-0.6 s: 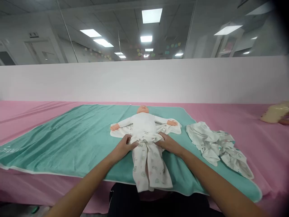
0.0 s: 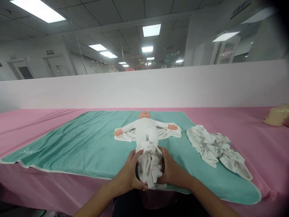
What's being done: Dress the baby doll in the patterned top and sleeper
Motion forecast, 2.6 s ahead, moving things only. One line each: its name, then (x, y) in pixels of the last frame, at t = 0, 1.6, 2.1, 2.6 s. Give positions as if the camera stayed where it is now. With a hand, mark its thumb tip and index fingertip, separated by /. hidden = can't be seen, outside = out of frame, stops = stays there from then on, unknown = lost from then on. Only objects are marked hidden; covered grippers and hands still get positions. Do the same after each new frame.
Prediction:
white baby pants with faint print: (149, 167) hidden outside (156, 190)

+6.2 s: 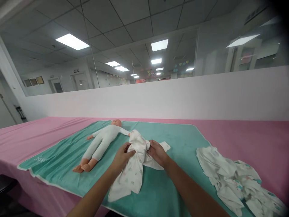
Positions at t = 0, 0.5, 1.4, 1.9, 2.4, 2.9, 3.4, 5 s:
white baby pants with faint print: (131, 169) (146, 168) hidden hidden hidden hidden hidden hidden
left hand: (134, 153)/(135, 146) (145, 162)/(145, 147) unknown

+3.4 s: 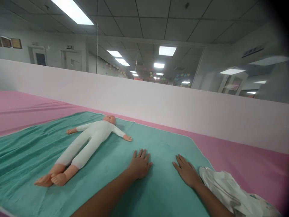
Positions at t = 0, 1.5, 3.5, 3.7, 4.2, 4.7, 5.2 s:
white baby top with teal pattern: (228, 192) (228, 192) (228, 192) (228, 192) (228, 192) (255, 188) (156, 146)
right hand: (174, 164)/(177, 156) (192, 164)/(195, 159) (175, 174)/(173, 162) (199, 178)/(196, 173) (218, 187)/(212, 175) (244, 161)/(248, 164) (182, 140)/(178, 141)

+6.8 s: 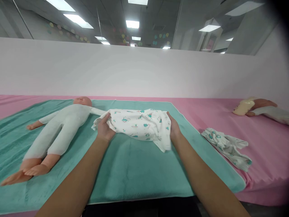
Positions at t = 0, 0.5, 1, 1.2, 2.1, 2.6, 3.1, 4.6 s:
white baby top with teal pattern: (140, 125) (155, 120) (146, 129) (147, 129) hidden hidden (164, 171) (139, 130)
left hand: (111, 114)/(113, 111) (109, 116)/(110, 114) (137, 127)/(141, 129) (140, 132)/(144, 132) (131, 106)/(137, 101) (99, 113)/(109, 104) unknown
right hand: (165, 112)/(158, 115) (196, 106)/(182, 101) (130, 142)/(124, 145) (132, 140)/(124, 141) (163, 113)/(159, 111) (209, 122)/(200, 120) (188, 121)/(194, 128) (143, 122)/(146, 115)

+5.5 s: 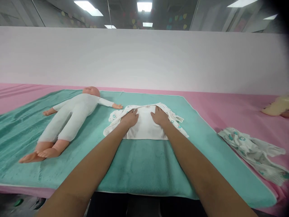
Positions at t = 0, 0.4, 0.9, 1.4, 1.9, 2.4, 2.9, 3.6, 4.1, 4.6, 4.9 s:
left hand: (138, 114)/(137, 110) (139, 114)/(138, 111) (138, 117)/(142, 115) (141, 118)/(142, 114) (142, 119)/(143, 115) (138, 113)/(140, 112) (117, 111)/(116, 109) (126, 112)/(127, 110) (127, 114)/(128, 111) (127, 114)/(128, 111) (126, 114)/(128, 113)
right hand: (152, 112)/(157, 106) (152, 112)/(155, 109) (140, 118)/(142, 112) (142, 115)/(145, 111) unknown

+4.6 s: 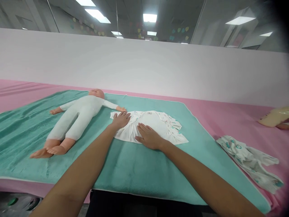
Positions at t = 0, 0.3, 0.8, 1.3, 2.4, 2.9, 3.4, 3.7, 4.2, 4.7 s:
left hand: (130, 117)/(131, 114) (130, 117)/(130, 116) (151, 129)/(152, 123) (148, 126)/(147, 121) (149, 118)/(150, 116) (149, 115)/(144, 110) (149, 116)/(144, 112) (148, 118)/(144, 113) (149, 123)/(144, 117) (149, 127)/(144, 120)
right hand: (136, 137)/(137, 126) (130, 148)/(128, 133) (137, 148)/(128, 146) (152, 125)/(155, 119) (150, 118)/(150, 113) (150, 116)/(151, 112) (150, 116)/(153, 112) (151, 118)/(154, 114) (150, 122)/(153, 117) (150, 126)/(153, 120)

